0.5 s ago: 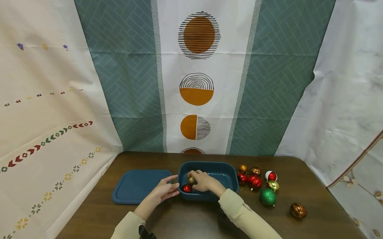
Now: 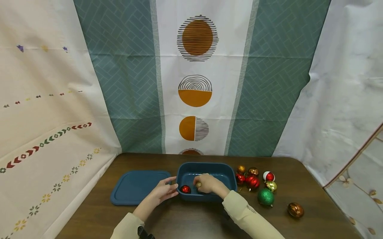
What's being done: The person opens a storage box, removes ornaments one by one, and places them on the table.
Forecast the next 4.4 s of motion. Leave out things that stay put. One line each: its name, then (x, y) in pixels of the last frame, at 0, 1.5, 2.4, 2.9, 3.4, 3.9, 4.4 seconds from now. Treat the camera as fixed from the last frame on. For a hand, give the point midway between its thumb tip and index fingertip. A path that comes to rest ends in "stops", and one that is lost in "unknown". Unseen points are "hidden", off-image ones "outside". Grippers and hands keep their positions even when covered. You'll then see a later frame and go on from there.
gold glitter ball ornament: (199, 185) (227, 171) (256, 181) (251, 192) (251, 194) (252, 194) (254, 196)
right hand: (194, 189) (222, 175) (247, 181) (245, 194) (246, 196) (245, 192) (238, 180)

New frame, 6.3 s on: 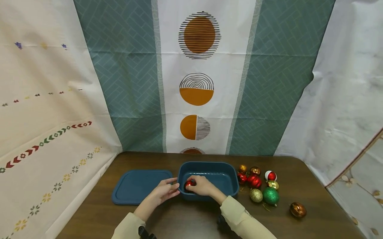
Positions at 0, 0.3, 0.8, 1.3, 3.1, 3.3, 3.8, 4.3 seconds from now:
shiny red ball ornament: (189, 185) (198, 179) (210, 170) (231, 162) hidden (290, 196) stops
right hand: (184, 185) (194, 179) (206, 169) (226, 160) (274, 181) (270, 178) (248, 172) unknown

